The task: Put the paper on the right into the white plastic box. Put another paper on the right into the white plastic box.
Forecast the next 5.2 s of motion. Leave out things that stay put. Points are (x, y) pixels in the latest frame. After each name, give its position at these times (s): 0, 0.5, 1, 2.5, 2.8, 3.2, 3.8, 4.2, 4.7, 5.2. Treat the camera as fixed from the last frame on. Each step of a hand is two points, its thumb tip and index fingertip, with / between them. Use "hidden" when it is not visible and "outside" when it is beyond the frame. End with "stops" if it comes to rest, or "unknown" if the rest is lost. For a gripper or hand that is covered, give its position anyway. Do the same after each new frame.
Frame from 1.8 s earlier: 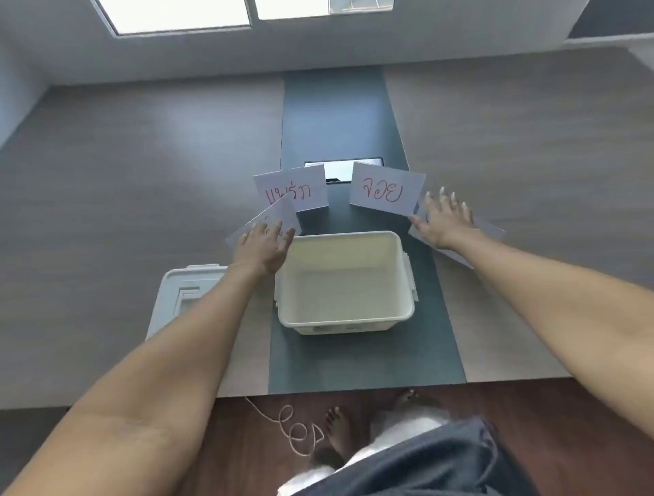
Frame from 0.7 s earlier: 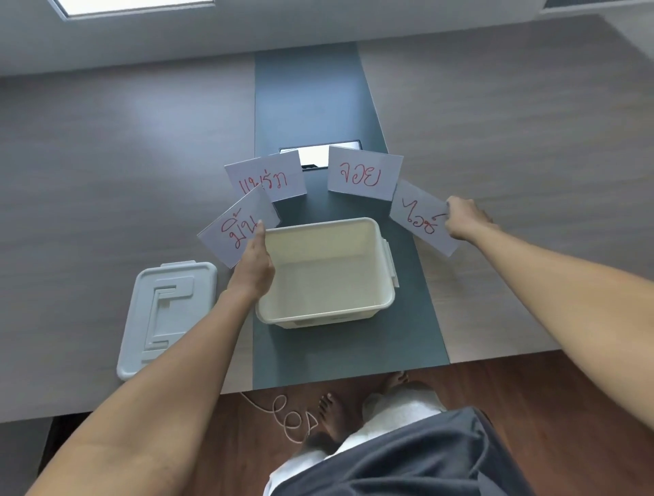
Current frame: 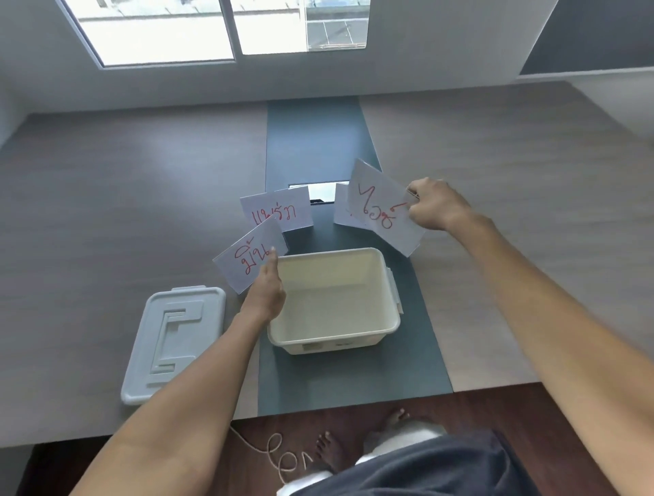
white paper card reading ไอซ์: (385, 208) (334, 268) (331, 321) hidden hidden hidden hidden hidden hidden hidden
white paper card reading จอย: (347, 208) (347, 208) (347, 208) (363, 201) (364, 206) (370, 191) (347, 208) (338, 269) (337, 319) (338, 328)
left hand: (274, 275)/(271, 247) (281, 274)/(274, 247) (274, 275)/(271, 248) (274, 286)/(268, 259) stops
right hand: (418, 208)/(407, 208) (362, 253)/(351, 253) (358, 307)/(345, 308) (380, 205)/(381, 186) (390, 210)/(381, 203) (400, 187)/(385, 181) (388, 186)/(362, 190) (370, 248)/(351, 249) (360, 310)/(346, 307) (338, 270)/(336, 277)

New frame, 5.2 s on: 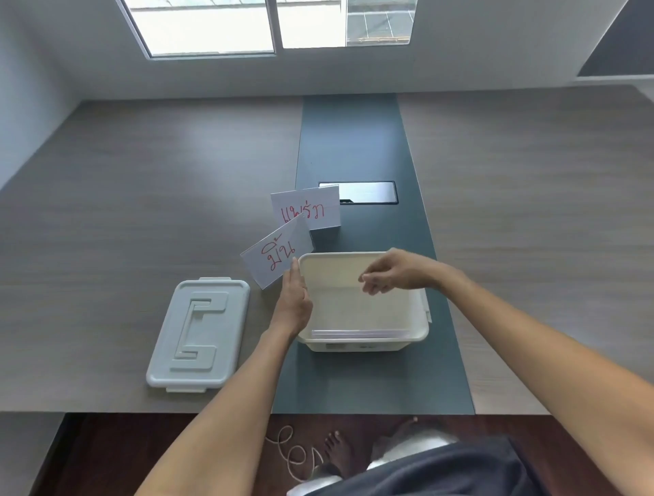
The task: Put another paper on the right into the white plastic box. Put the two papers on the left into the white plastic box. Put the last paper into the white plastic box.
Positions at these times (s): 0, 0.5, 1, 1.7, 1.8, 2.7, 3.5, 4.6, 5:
white paper card reading มิ้น: (277, 251) (277, 251) (277, 251) (294, 236) (300, 224) (352, 271) (360, 337) stops
left hand: (301, 281)/(292, 257) (297, 290)/(288, 264) (293, 298)/(284, 267) (295, 291)/(286, 264) (294, 293)/(287, 266) (295, 289)/(287, 266) stops
right hand: (364, 276)/(362, 283) (334, 221)/(328, 221) (298, 218)/(289, 207) (312, 221)/(307, 220) (318, 209)/(313, 210) (380, 252)/(374, 254) (378, 326)/(376, 329) (332, 213)/(327, 201) (329, 206)/(325, 179)

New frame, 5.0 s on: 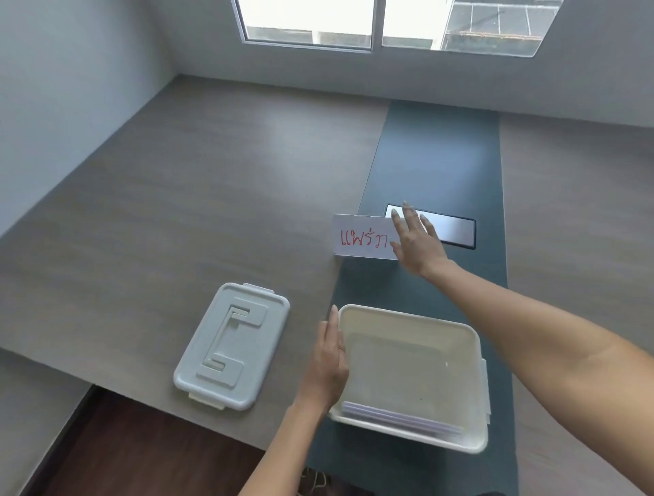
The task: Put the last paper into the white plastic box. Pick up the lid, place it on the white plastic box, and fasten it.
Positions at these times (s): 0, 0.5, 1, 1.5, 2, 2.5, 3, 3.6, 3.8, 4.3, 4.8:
white paper card reading แพรวา: (368, 237) (368, 237) (396, 239) (418, 236) (415, 334) (407, 397) (402, 417) stops
left hand: (337, 334)/(332, 306) (341, 333)/(334, 306) (339, 337)/(334, 308) (336, 337)/(334, 308) (341, 334)/(340, 308) (344, 331)/(339, 306) (342, 332)/(337, 306) (286, 328)/(270, 295) (233, 341)/(213, 312) (199, 393)/(175, 385) (201, 392)/(195, 377)
right hand: (395, 242)/(398, 210) (407, 235)/(393, 217) (439, 234)/(423, 229) (474, 232)/(453, 226) (462, 327)/(451, 331) (451, 388)/(434, 384) (435, 410)/(425, 407) (385, 277)/(391, 246) (330, 277)/(334, 245) (265, 305)/(262, 281) (240, 299)/(255, 296)

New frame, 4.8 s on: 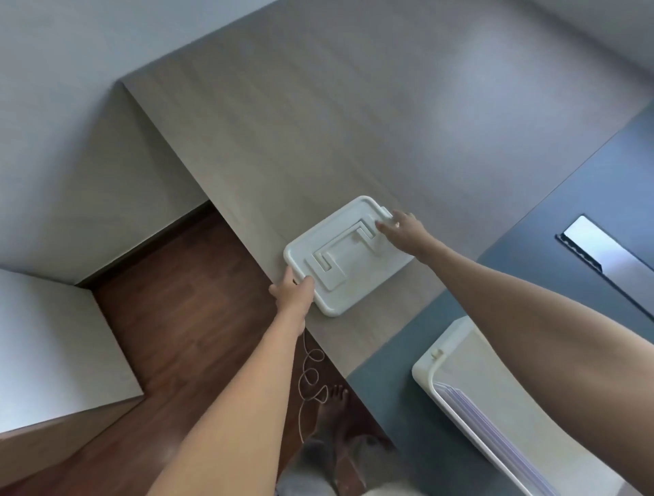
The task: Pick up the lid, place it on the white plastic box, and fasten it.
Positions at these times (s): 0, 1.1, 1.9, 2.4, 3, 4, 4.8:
white plastic lid with handle: (348, 255) (537, 266) (536, 397) (530, 401) (527, 401) (527, 397) (553, 380)
white plastic box: (521, 419) (521, 419) (521, 419) (521, 419) (521, 419) (521, 419) (543, 395)
left hand: (307, 282)/(304, 265) (450, 239)/(449, 214) (483, 320)/(479, 313) (477, 326)/(471, 315) (484, 327)/(465, 338) (468, 326)/(466, 316) (489, 319)/(512, 317)
right hand: (378, 222)/(387, 226) (645, 279)/outside (646, 478)/(626, 459) (636, 484)/(613, 468) (621, 478)/(599, 467) (634, 476)/(621, 461) (649, 446)/(649, 431)

